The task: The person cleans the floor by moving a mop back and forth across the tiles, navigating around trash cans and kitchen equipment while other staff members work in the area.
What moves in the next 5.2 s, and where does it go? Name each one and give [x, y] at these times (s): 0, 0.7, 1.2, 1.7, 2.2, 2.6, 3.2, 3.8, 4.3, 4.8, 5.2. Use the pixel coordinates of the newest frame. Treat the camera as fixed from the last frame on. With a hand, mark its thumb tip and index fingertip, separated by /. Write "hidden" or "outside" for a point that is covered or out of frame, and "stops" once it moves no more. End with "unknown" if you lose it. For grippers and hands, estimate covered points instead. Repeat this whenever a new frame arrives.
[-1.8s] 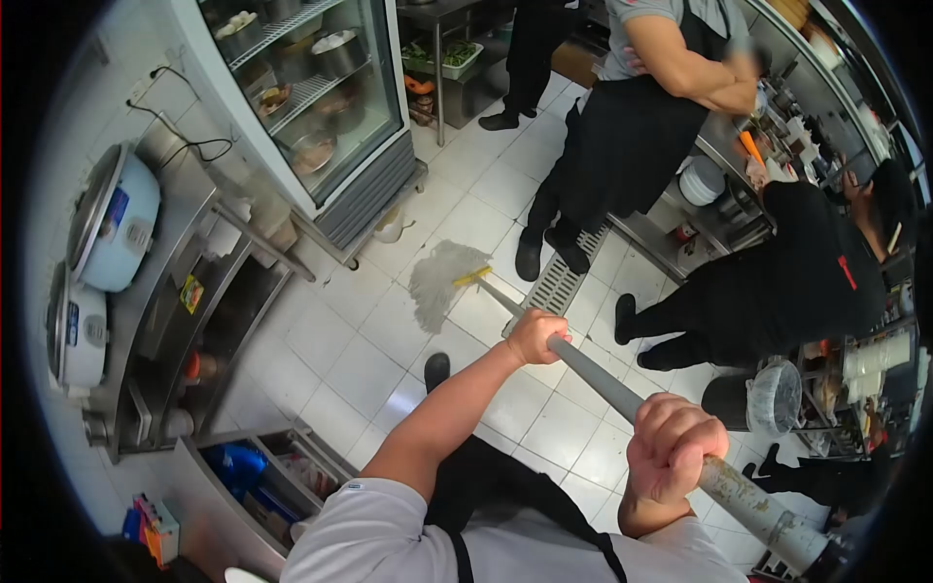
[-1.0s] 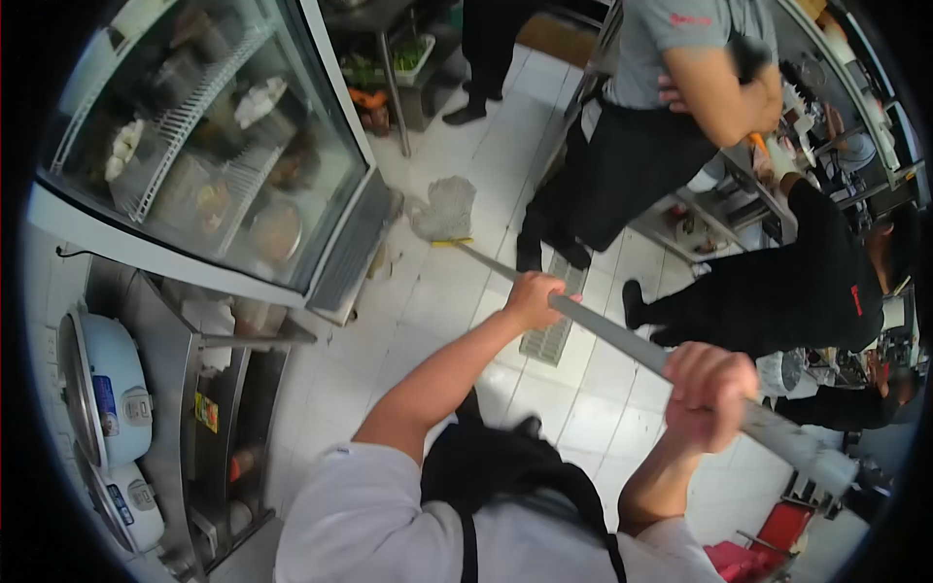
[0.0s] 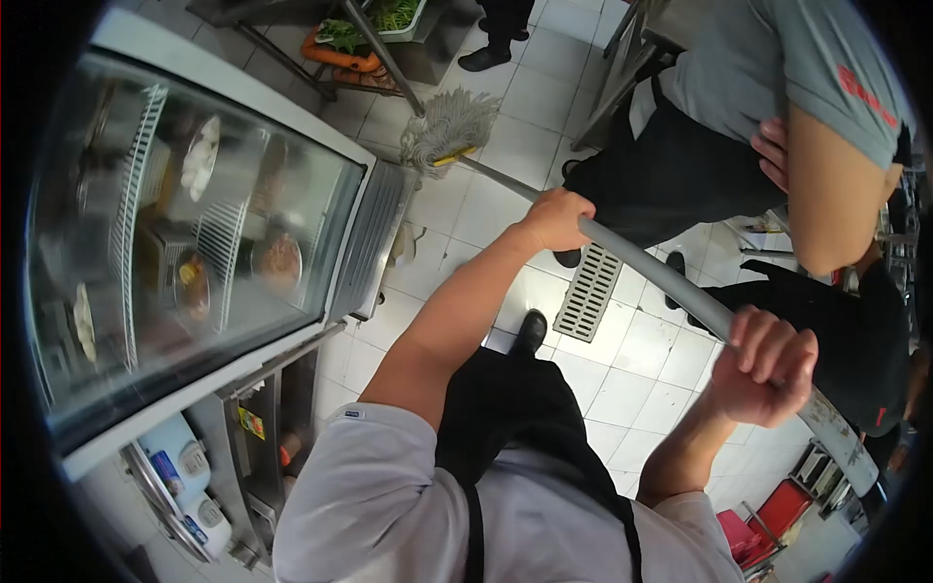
string mop with gray handle: [590, 229] [428, 158] [515, 253] [569, 351] [582, 141] [601, 250] [510, 501] [554, 407] [580, 461] [595, 391] [542, 380]
left hand: [589, 230]/[578, 226] [409, 152]/[399, 152] [548, 232]/[528, 233] [577, 322]/[567, 313] [576, 141]/[579, 128] [603, 249]/[583, 232] [520, 445]/[506, 436] [561, 344]/[559, 338] [578, 415]/[569, 405] [595, 355]/[585, 345] [542, 354]/[531, 346]
right hand: [812, 362]/[780, 373] [488, 153]/[484, 177] [715, 531]/[673, 521] outside [595, 182]/[596, 209] [684, 434]/[657, 447] outside [512, 552]/[515, 556] outside [597, 518]/[575, 517] [556, 553]/[553, 543]

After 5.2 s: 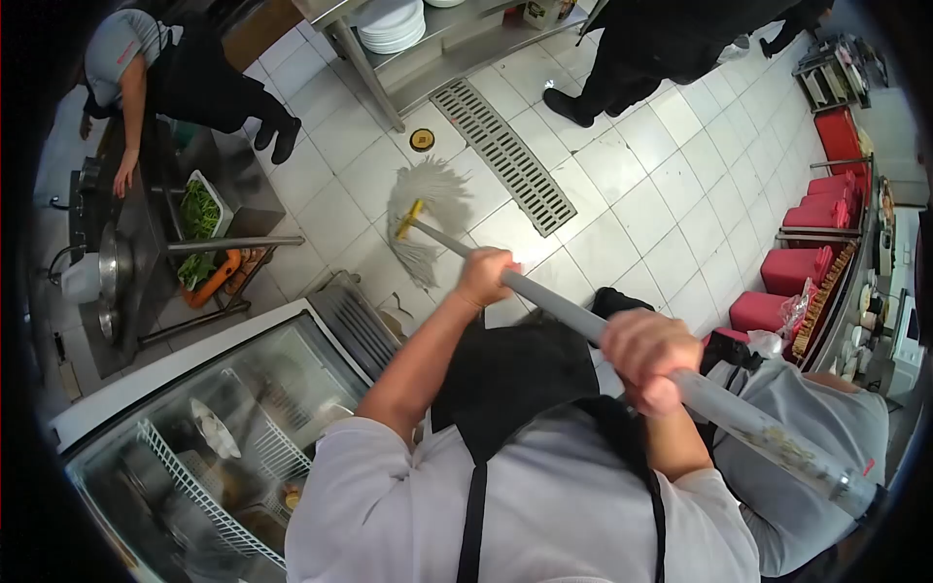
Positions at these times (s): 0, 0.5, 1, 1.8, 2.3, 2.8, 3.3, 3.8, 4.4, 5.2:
string mop with gray handle: [518, 283] [487, 196] [654, 107] [689, 148] [762, 186] [705, 263] [814, 193] [801, 255] [762, 301] [748, 326]
left hand: [520, 266]/[506, 271] [445, 193]/[434, 187] [630, 128]/[617, 141] [643, 150]/[639, 167] [719, 185]/[714, 186] [664, 264]/[661, 275] [773, 178]/[775, 193] [748, 248]/[752, 256] [718, 303]/[719, 315] [701, 326]/[701, 334]
right hand: [650, 383]/[653, 375] [551, 185]/[559, 188] [778, 60]/[766, 79] [768, 108]/[765, 118] [849, 154]/[835, 151] [754, 252]/[753, 249] [862, 159]/[855, 161] [865, 226]/[855, 219] [805, 290]/[805, 280] [797, 315]/[795, 311]

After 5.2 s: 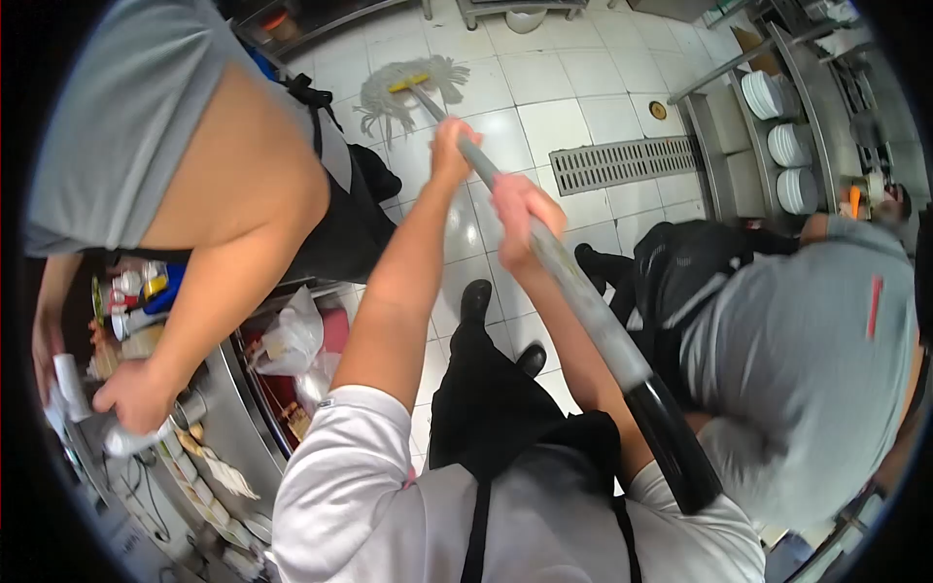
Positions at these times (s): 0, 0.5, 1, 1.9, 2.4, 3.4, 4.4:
string mop with gray handle: [478, 160] [559, 161] [656, 153] [709, 198] [508, 184] [644, 284] [780, 203]
left hand: [479, 140]/[470, 133] [572, 178]/[543, 169] [639, 159]/[623, 159] [670, 195]/[658, 205] [478, 170]/[468, 178] [613, 259]/[603, 261] [754, 189]/[748, 189]
right hand: [510, 189]/[507, 208] [698, 236]/[690, 256] [819, 251]/[797, 264] [879, 252]/[857, 252] [599, 205]/[607, 215] [855, 337]/[835, 332] [853, 189]/[844, 200]

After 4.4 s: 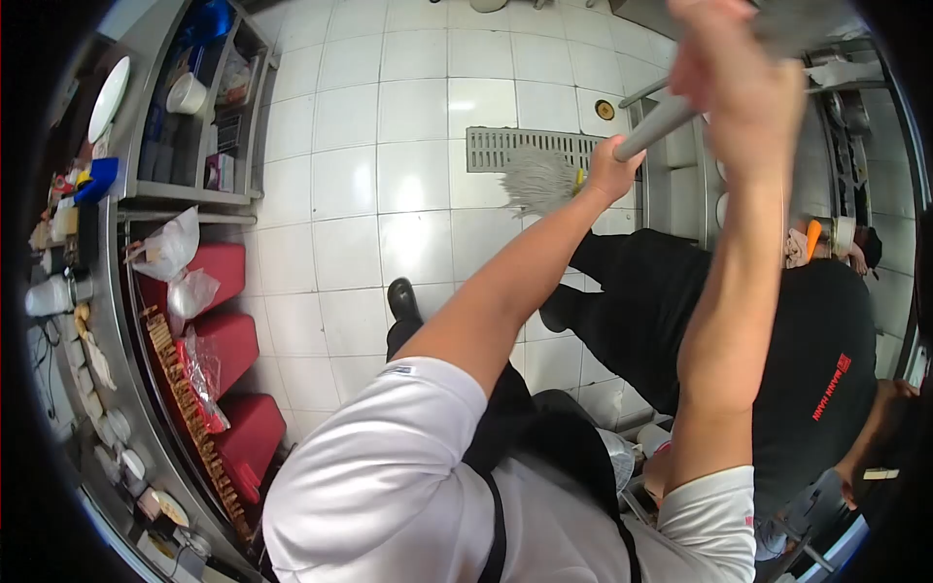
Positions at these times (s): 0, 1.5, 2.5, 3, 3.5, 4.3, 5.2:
string mop with gray handle: [639, 138] [258, 319] [285, 394] [412, 482] [432, 500] [364, 543] [326, 555]
left hand: [640, 153]/[632, 154] [289, 284]/[275, 288] [305, 332]/[297, 338] [462, 401]/[450, 396] [468, 441]/[464, 431] [423, 483]/[402, 474] [360, 500]/[351, 497]
right hand: [682, 2]/[678, 40] [275, 398]/[285, 398] [323, 515]/[344, 514] unknown

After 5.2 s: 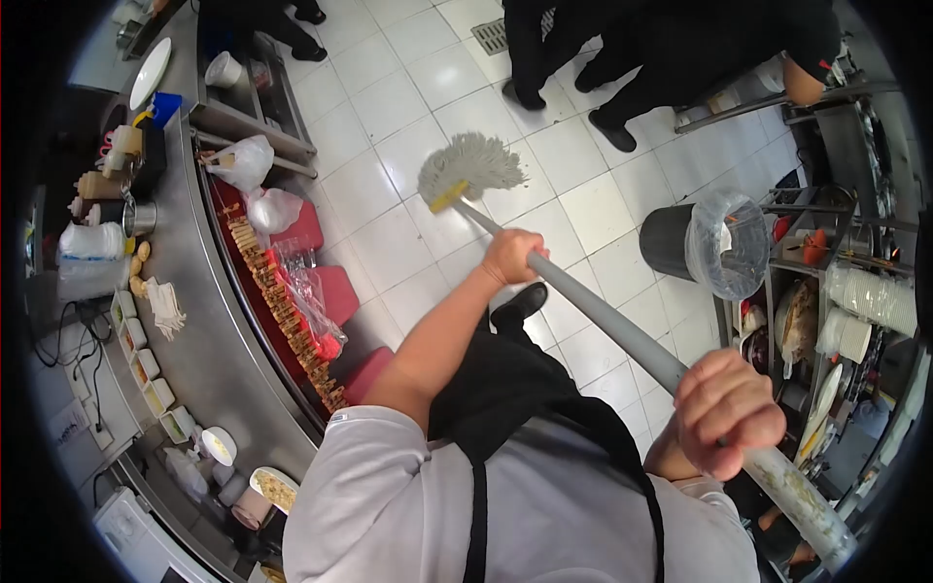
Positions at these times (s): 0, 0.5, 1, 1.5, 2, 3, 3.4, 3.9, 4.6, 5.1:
string mop with gray handle: [547, 270] [437, 244] [577, 456] [480, 369] [582, 397] [698, 250] [698, 201] [779, 382] [763, 199] [764, 233]
left hand: [546, 254]/[533, 256] [424, 215]/[413, 209] [572, 392]/[549, 392] [458, 318]/[454, 317] [564, 338]/[542, 332] [646, 218]/[649, 210] [645, 186]/[660, 166] [734, 369]/[736, 360] [764, 221]/[760, 222] [765, 239]/[756, 240]
right hand: [728, 473]/[732, 434] [489, 339]/[507, 340] outside/[681, 563] [571, 482]/[578, 477] [682, 512]/[680, 505] [768, 350]/[762, 354] [741, 272]/[750, 280] [825, 468]/[822, 463] [727, 279]/[735, 279] [712, 290]/[712, 297]

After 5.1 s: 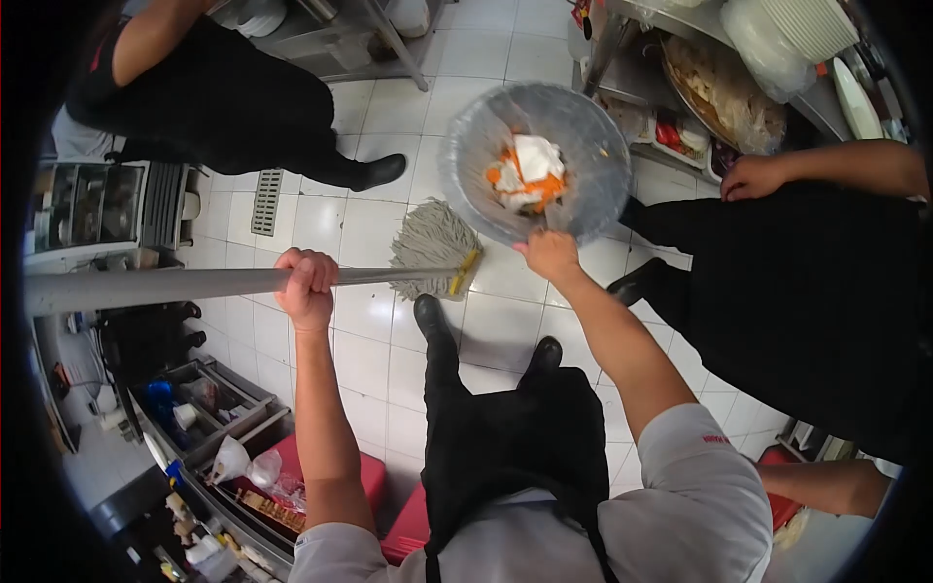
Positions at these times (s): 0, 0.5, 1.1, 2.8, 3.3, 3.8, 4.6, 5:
string mop with gray handle: [277, 280] [334, 228] [206, 476] hidden hidden outside outside outside
black trash can with clear liner: [535, 165] [570, 192] stops
crumpled white tissue: hidden [534, 93] [534, 93] hidden hidden outside outside hidden
left hand: [307, 260]/[303, 280] [387, 243]/[376, 257] [392, 376]/[363, 372] unknown
right hand: [516, 248]/[538, 245] [474, 254]/[504, 176] unknown

